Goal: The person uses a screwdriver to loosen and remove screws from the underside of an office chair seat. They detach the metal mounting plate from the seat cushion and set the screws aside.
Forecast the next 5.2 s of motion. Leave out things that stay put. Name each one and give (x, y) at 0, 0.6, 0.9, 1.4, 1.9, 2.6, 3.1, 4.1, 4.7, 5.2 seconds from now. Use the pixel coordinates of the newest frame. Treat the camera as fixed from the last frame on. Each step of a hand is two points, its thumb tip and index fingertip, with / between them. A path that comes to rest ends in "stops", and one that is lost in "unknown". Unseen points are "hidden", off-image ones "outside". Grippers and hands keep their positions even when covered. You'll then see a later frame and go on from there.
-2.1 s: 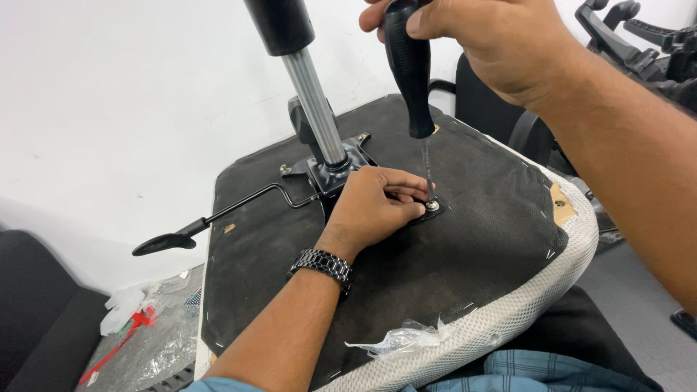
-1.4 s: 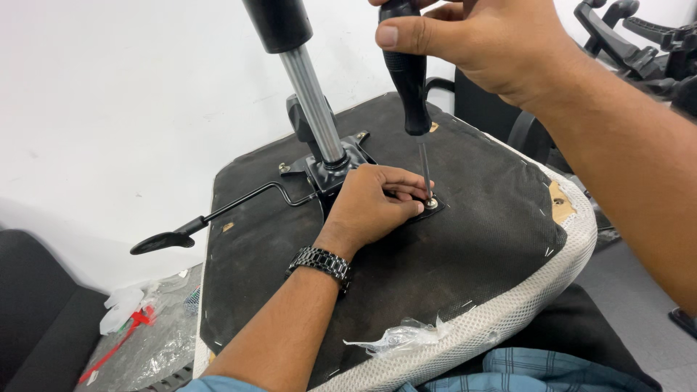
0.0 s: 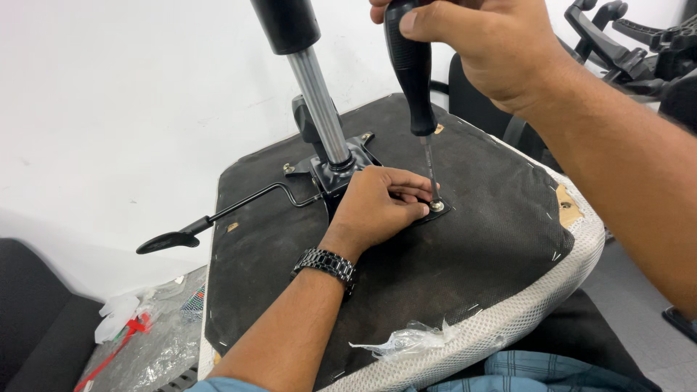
black-handled screwdriver: (419, 102) (418, 102) (415, 102) (421, 102) (415, 109) (415, 110) (412, 109) stops
left hand: (425, 209)/(434, 189) (426, 207)/(435, 188) (426, 207)/(435, 187) (426, 208)/(434, 187) (430, 209)/(437, 191) (440, 212)/(438, 196) stops
right hand: (399, 25)/(386, 12) (393, 33)/(392, 14) (399, 26)/(392, 13) (398, 40)/(397, 12) (386, 71)/(382, 28) (387, 65)/(379, 24) (389, 56)/(383, 19) (383, 61)/(374, 24) (385, 58)/(374, 10) (389, 61)/(375, 18)

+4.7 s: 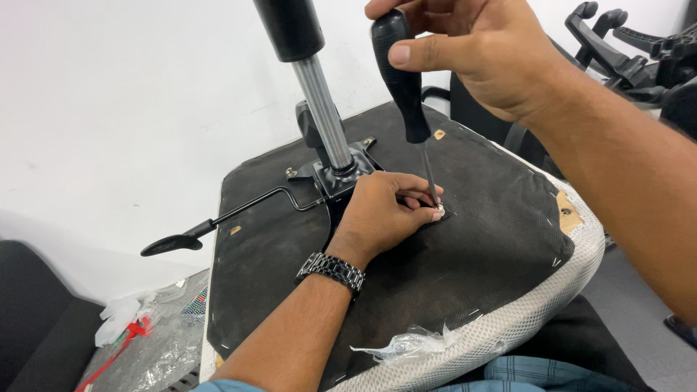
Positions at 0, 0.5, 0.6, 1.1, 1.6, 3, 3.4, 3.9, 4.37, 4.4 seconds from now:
left hand: (439, 216)/(438, 198) (438, 215)/(434, 201) (439, 215)/(435, 200) (438, 214)/(437, 195) (439, 214)/(436, 196) (446, 218)/(435, 198) (436, 213)/(424, 208) (441, 214)/(428, 207) stops
right hand: (386, 61)/(376, 15) (390, 65)/(377, 23) (381, 64)/(381, 19) (389, 47)/(382, 18) (392, 50)/(374, 29) (402, 50)/(383, 24) (407, 47)/(394, 25) (392, 50)/(387, 16) (375, 77)/(369, 22) (374, 79)/(367, 24)

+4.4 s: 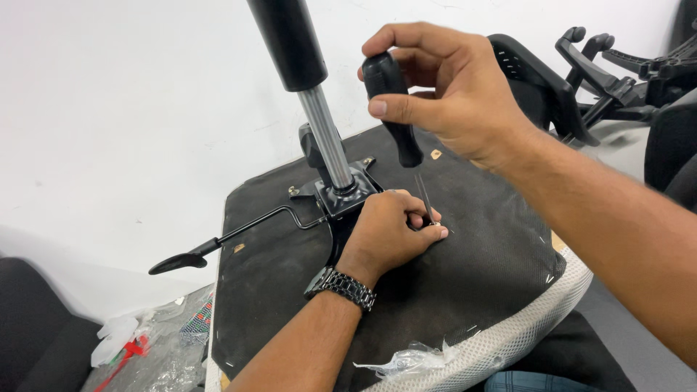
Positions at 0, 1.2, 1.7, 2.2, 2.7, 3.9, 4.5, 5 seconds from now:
black-handled screwdriver: (404, 138) (404, 140) (412, 140) (416, 137) (421, 131) (419, 132) stops
right hand: (375, 107)/(368, 58) (380, 122)/(368, 66) (388, 113)/(380, 66) (395, 98)/(385, 59) (402, 84)/(395, 45) (399, 85)/(387, 48) (414, 81)/(387, 36) (410, 88)/(385, 45)

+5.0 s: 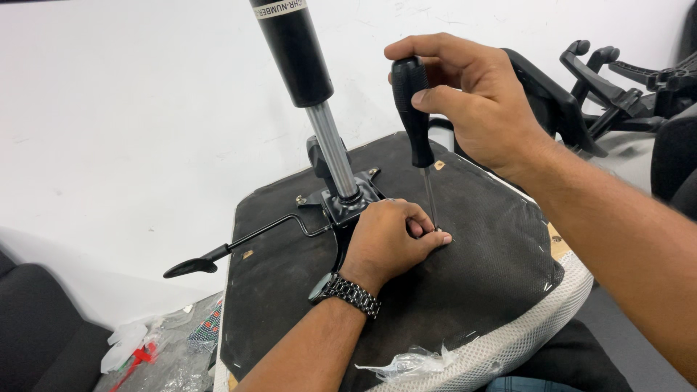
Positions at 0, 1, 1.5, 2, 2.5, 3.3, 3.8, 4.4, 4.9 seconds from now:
right hand: (415, 100)/(391, 60) (404, 98)/(390, 68) (401, 113)/(389, 79) (397, 98)/(390, 64) (404, 84)/(404, 55) (383, 97)/(385, 68) (386, 98)/(387, 69) (396, 86)/(385, 64) (391, 82)/(384, 60)

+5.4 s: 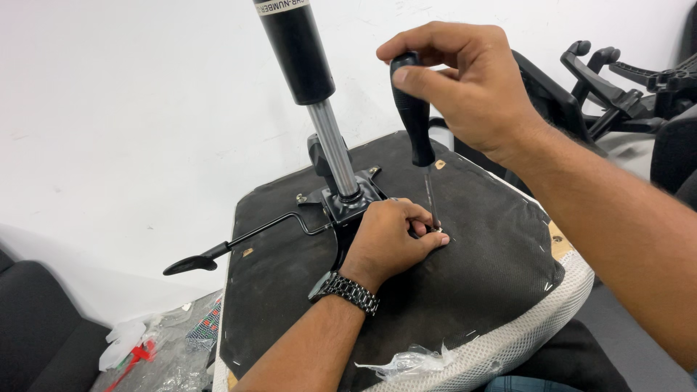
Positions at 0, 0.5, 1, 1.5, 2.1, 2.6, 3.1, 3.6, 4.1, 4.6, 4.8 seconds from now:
right hand: (400, 79)/(386, 65) (395, 85)/(385, 63) (403, 79)/(386, 60) (393, 74)/(385, 61) (393, 72)/(374, 64) (394, 70)/(382, 56) (398, 66)/(376, 49) (388, 78)/(380, 58) (403, 72)/(379, 51) (401, 81)/(378, 59) (395, 86)/(378, 65)

